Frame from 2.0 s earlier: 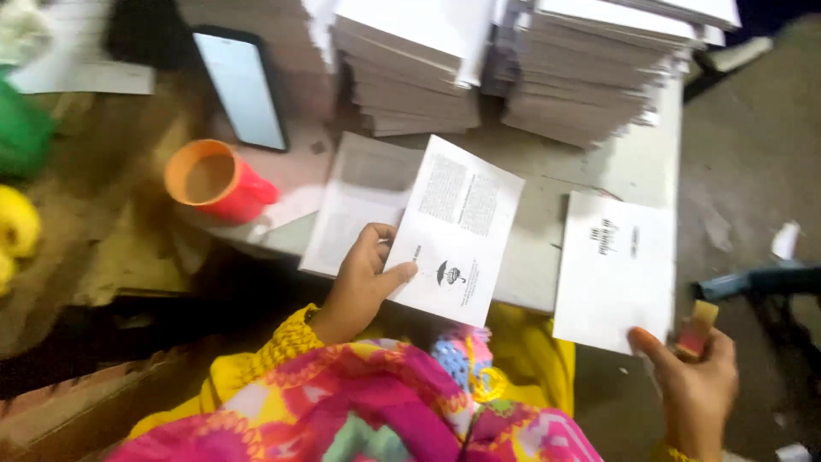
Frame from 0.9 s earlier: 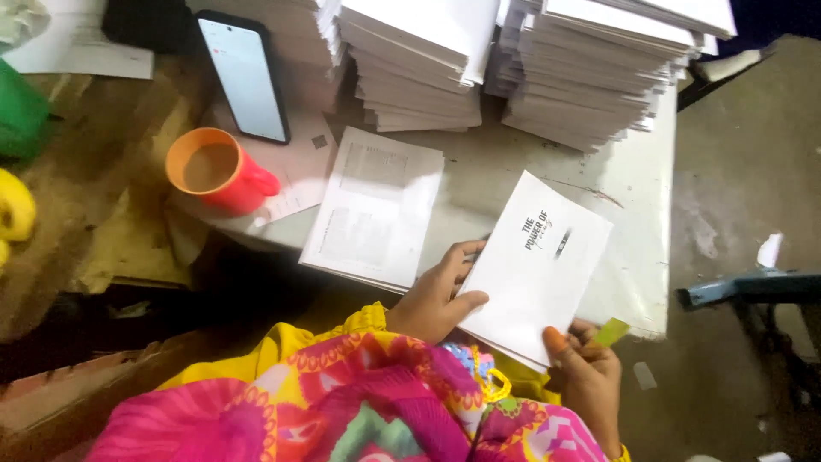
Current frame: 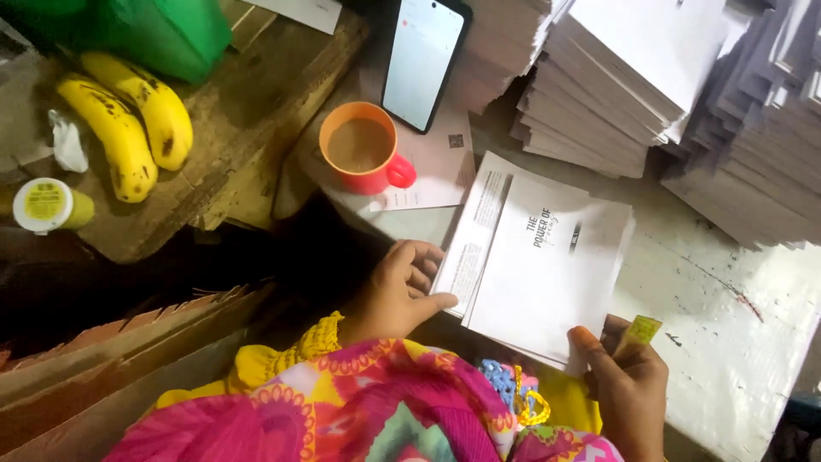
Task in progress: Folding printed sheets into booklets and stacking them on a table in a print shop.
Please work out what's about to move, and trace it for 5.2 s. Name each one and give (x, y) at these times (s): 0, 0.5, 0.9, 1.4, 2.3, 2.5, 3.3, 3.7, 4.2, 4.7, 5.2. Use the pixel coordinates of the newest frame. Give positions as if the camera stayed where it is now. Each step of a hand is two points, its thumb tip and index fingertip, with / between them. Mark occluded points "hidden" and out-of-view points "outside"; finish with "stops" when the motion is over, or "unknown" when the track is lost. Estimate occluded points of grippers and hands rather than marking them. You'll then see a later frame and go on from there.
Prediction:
folded booklet with title page: (548, 267) (576, 280) (661, 330) (660, 347) (660, 349) (657, 352) (633, 339) (738, 371) (663, 312) (629, 309) (634, 343)
flat folding ruler: (638, 335) (630, 352) (695, 374) (694, 398) (682, 411) (703, 422) (654, 415) outside (764, 367) (751, 376) (751, 376)
left hand: (451, 303)/(440, 263) (520, 318)/(512, 256) (633, 400)/(634, 317) (618, 391)/(623, 334) (603, 367)/(621, 341) (606, 371)/(619, 343) (589, 333)/(582, 307) (648, 345)/(656, 303) (630, 296)/(612, 271) (617, 320)/(591, 271) (619, 376)/(620, 333)
right hand: (580, 331)/(600, 339) (602, 346)/(618, 317) (653, 358)/(651, 325) (666, 382)/(644, 346) (669, 409)/(675, 355) (680, 414)/(685, 407) (640, 406)/(638, 370) (729, 426)/(736, 433) (753, 381)/(768, 335) (649, 345)/(657, 326) (627, 369)/(625, 349)

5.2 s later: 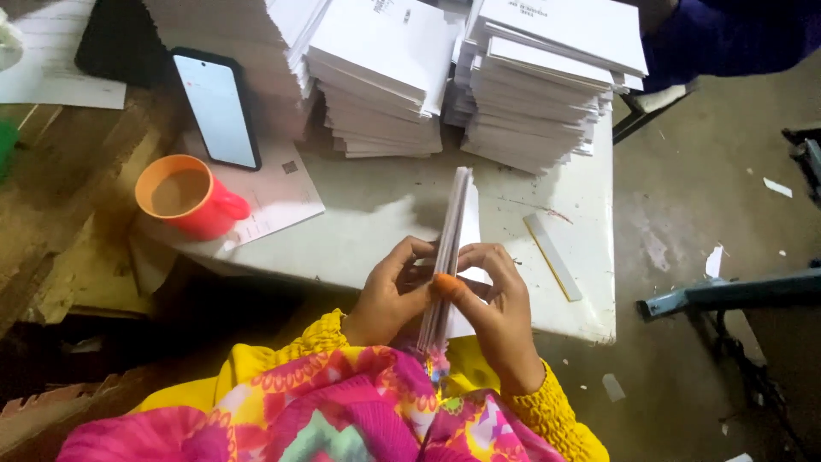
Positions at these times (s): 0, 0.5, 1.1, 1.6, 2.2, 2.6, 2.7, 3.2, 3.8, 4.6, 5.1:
folded booklet with title page: (448, 259) (479, 257) (478, 252) (455, 272) (477, 271) (480, 272) (481, 271) (468, 272) (471, 275) (479, 272) (471, 278)
left hand: (446, 289)/(442, 258) (391, 255)/(390, 244) (394, 257)/(389, 248) (446, 306)/(444, 272) (389, 268)/(397, 238) (393, 269)/(399, 238) (392, 269)/(398, 237) (455, 314)/(462, 256) (400, 274)/(415, 241) (394, 263)/(406, 233) (456, 313)/(464, 257)
right hand: (440, 277)/(449, 269) (574, 284)/(605, 239) (574, 287)/(567, 261) (449, 293)/(452, 263) (597, 299)/(607, 267) (603, 303)/(587, 279) (602, 302)/(584, 279) (455, 297)/(467, 263) (561, 297)/(559, 282) (604, 301)/(608, 276) (468, 291)/(476, 258)

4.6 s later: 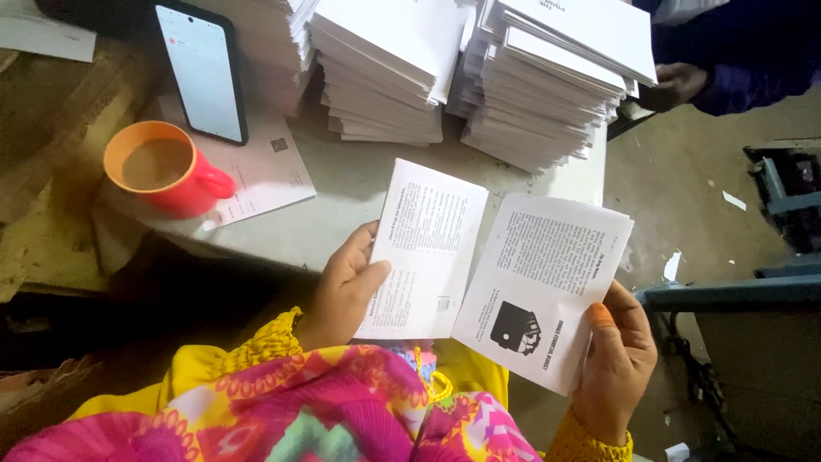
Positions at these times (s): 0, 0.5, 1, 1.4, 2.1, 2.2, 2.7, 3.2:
folded booklet with title page: (480, 272) (477, 280) (461, 276) (464, 281) (480, 273) (476, 271) (495, 248) (433, 214)
left hand: (395, 260)/(406, 228) (462, 318)/(469, 258) (419, 280)/(442, 240) (376, 255)/(390, 227) (400, 263)/(421, 230) (431, 269)/(451, 242) (413, 255)/(419, 224) (389, 218)/(387, 189)
right hand: (600, 306)/(604, 282) (473, 294)/(482, 260) (510, 294)/(519, 267) (582, 315)/(603, 286) (563, 306)/(602, 270) (510, 302)/(544, 260) (518, 265)/(541, 235) (444, 263)/(460, 234)

